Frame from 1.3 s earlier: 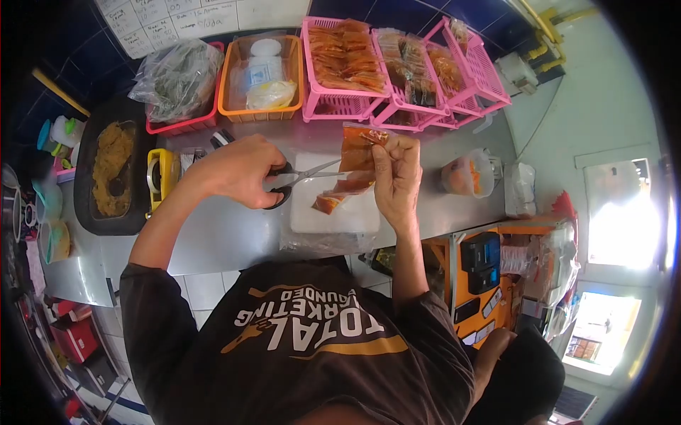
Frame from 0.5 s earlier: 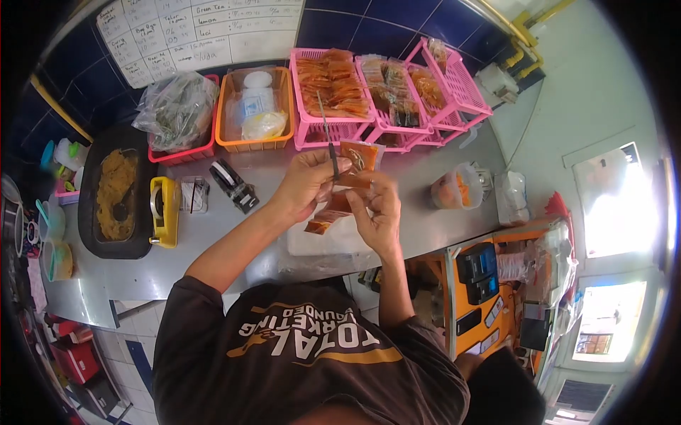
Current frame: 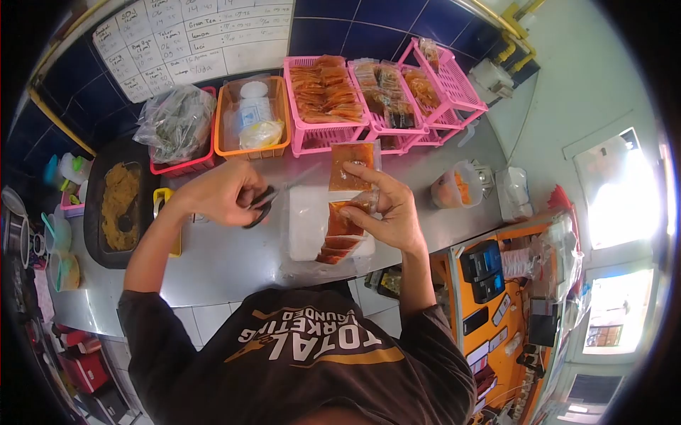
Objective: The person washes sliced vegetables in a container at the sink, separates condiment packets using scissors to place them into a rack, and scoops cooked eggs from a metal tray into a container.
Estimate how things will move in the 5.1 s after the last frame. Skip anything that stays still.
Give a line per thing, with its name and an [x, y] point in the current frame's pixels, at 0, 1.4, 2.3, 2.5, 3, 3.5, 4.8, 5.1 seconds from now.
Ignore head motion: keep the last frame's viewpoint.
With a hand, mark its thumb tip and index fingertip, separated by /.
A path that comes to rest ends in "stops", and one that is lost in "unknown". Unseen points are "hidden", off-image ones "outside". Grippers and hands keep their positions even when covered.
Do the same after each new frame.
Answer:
black-handled scissors: [272, 194] [290, 220] [296, 228] [294, 231] [295, 228] [306, 225] [358, 259] [423, 296]
strip of orange sauce packets: [349, 191] [334, 204] [324, 212] [320, 216] [319, 217] [314, 214] hidden hidden
left hand: [264, 212]/[243, 204] [266, 234]/[250, 221] [270, 239]/[256, 228] [272, 242]/[258, 231] [277, 238]/[264, 227] [283, 233]/[272, 226] [356, 275]/[351, 271] [421, 309]/[414, 308]
right hand: [346, 211]/[347, 167] [339, 224]/[331, 182] [325, 234]/[316, 187] [321, 240]/[310, 193] [316, 240]/[304, 190] [309, 235]/[300, 183] [512, 298]/[515, 300] [512, 324]/[517, 325]

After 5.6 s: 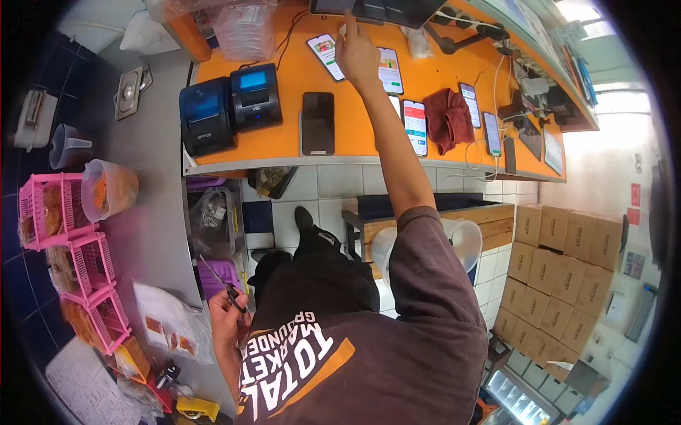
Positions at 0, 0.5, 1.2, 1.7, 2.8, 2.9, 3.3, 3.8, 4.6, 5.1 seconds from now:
black-handled scissors: [228, 288] [237, 286] [238, 290] [235, 291] [185, 384] [184, 382] [173, 378] [167, 401] stops
strip of orange sauce packets: [162, 330] [162, 330] [162, 330] [162, 330] [162, 330] [162, 330] [163, 343] [145, 380] [148, 385] [150, 385]
left hand: [243, 295]/[242, 298] [253, 294]/[251, 296] [255, 298]/[253, 301] [250, 300]/[250, 303] [187, 381]/[195, 389] [188, 380]/[195, 387] [181, 381]/[186, 387] [179, 411]/[178, 413] [176, 408]/[175, 410] [176, 407]/[175, 409]
right hand: [339, 37]/[349, 12] [341, 33]/[352, 7] [338, 43]/[348, 15] [336, 40]/[348, 12] [154, 332]/[156, 316] [155, 334]/[154, 318] [148, 338]/[148, 335] [150, 385]/[137, 383] [153, 389]/[139, 387] [155, 390]/[140, 387]

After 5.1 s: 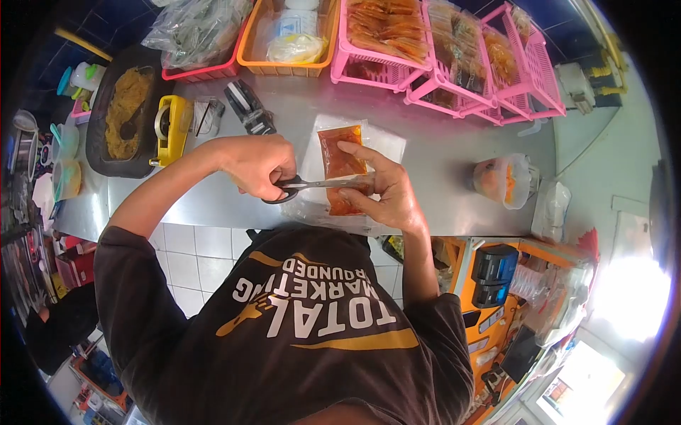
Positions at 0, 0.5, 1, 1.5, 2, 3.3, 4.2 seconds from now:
black-handled scissors: [302, 186] [307, 188] [308, 188] [311, 183] [291, 196] [258, 179] [276, 185]
strip of orange sauce packets: [344, 173] [335, 175] [331, 175] [322, 171] hidden hidden hidden
strip of orange sauce packets: hidden hidden hidden hidden [331, 155] [321, 162] [315, 170]
left hand: [275, 197]/[262, 187] [279, 200]/[265, 191] [280, 200]/[267, 192] [286, 200]/[279, 196] [280, 217]/[271, 213] [243, 201]/[233, 197] [249, 204]/[236, 194]
right hand: [345, 194]/[342, 146] [337, 192]/[335, 142] [330, 194]/[328, 145] [319, 175]/[316, 136] [358, 111]/[376, 101] [323, 172]/[325, 145] [317, 188]/[315, 146]

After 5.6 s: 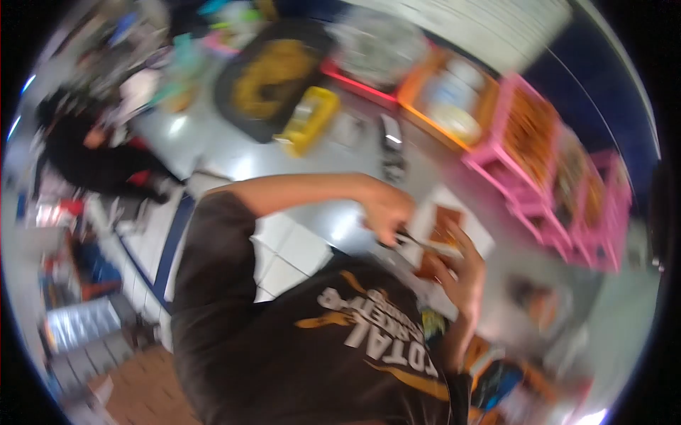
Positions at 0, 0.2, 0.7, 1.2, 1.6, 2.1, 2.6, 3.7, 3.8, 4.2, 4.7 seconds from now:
black-handled scissors: [410, 238] [403, 241] [401, 239] [406, 238] [408, 239] [408, 242] [409, 247] [433, 216] [451, 222] [458, 200] [439, 195]
strip of orange sauce packets: [439, 244] [433, 244] [425, 238] [433, 236] [433, 237] [425, 242] [425, 245] hidden hidden hidden hidden
left hand: [384, 244]/[376, 230] [380, 244]/[368, 231] [377, 244]/[365, 231] [381, 240]/[372, 225] [383, 241]/[374, 228] [381, 247]/[375, 234] [388, 249]/[385, 240] [440, 230]/[427, 233] [452, 236]/[440, 238] [467, 214]/[454, 223] [434, 225]/[422, 225]
right hand: [433, 256]/[448, 221] [430, 258]/[445, 221] [420, 253]/[430, 215] [429, 254]/[439, 216] [428, 255]/[438, 217] [418, 254]/[429, 218] [415, 258]/[425, 221] [470, 210]/[483, 192] [467, 217]/[482, 196] [453, 249]/[475, 230] [440, 247]/[445, 225]

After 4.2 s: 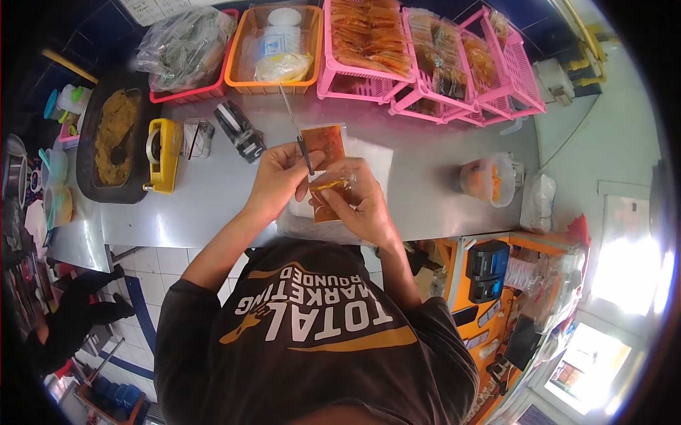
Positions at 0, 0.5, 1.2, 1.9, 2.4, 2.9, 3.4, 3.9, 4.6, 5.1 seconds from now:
black-handled scissors: [301, 142] [267, 155] [190, 206] [256, 206] [258, 205] [269, 202] [272, 204] [279, 209] [292, 218] [325, 235]
strip of orange sauce packets: [327, 175] [299, 188] [289, 163] [313, 173] [314, 173] [316, 179] [313, 184] [307, 190] [295, 230] [354, 107]
left hand: [318, 150]/[312, 166] [280, 185]/[273, 191] [205, 247]/[189, 247] [230, 244]/[209, 225] [234, 234]/[209, 223] [239, 229]/[217, 220] [245, 228]/[224, 218] [255, 230]/[235, 222] [267, 243]/[254, 242] [338, 244]/[329, 253]
right hand: [329, 190]/[341, 158] [310, 198]/[303, 175] [296, 185]/[269, 129] [318, 204]/[290, 144] [319, 205]/[290, 148] [318, 208]/[288, 151] [316, 211]/[286, 155] [312, 218]/[284, 163] [285, 237]/[254, 188] [365, 96]/[364, 87]

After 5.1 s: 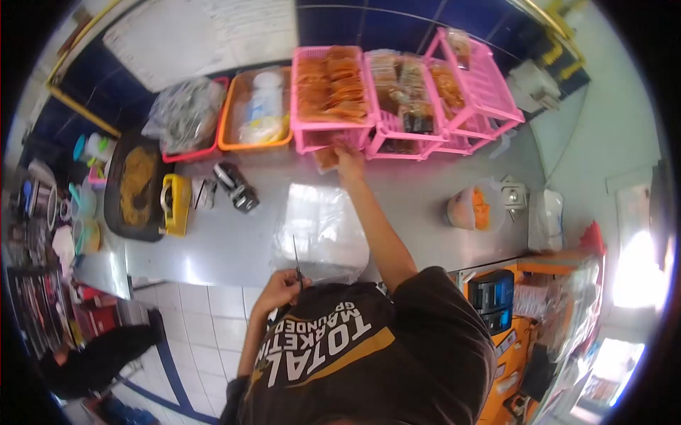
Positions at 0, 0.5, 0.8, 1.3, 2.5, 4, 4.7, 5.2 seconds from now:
black-handled scissors: [299, 273] [315, 228] [322, 228] [318, 230] [339, 225] hidden [340, 224] [340, 224]
dark sauce packet: hidden hidden hidden [393, 105] [203, 267] [203, 267] [203, 267] hidden
dark sauce packet: hidden hidden hidden [405, 76] [219, 245] [219, 245] hidden hidden
clear packet of green vegetables: hidden hidden hidden hidden hidden [139, 116] [188, 246] hidden
clear packet of green vegetables: hidden hidden hidden hidden hidden [138, 105] [210, 245] hidden
left hand: [309, 280]/[303, 289] [320, 239]/[307, 246] [328, 237]/[317, 246] [323, 240]/[312, 251] [340, 235]/[328, 228] [155, 219]/[158, 215] [203, 266]/[193, 246] [235, 278]/[235, 273]
right hand: [336, 146]/[336, 137] [425, 108]/[430, 107] [423, 95]/[429, 93] [400, 86]/[407, 90] [305, 189]/[306, 178] [141, 105]/[146, 108] [212, 255]/[207, 241] [166, 268]/[166, 256]

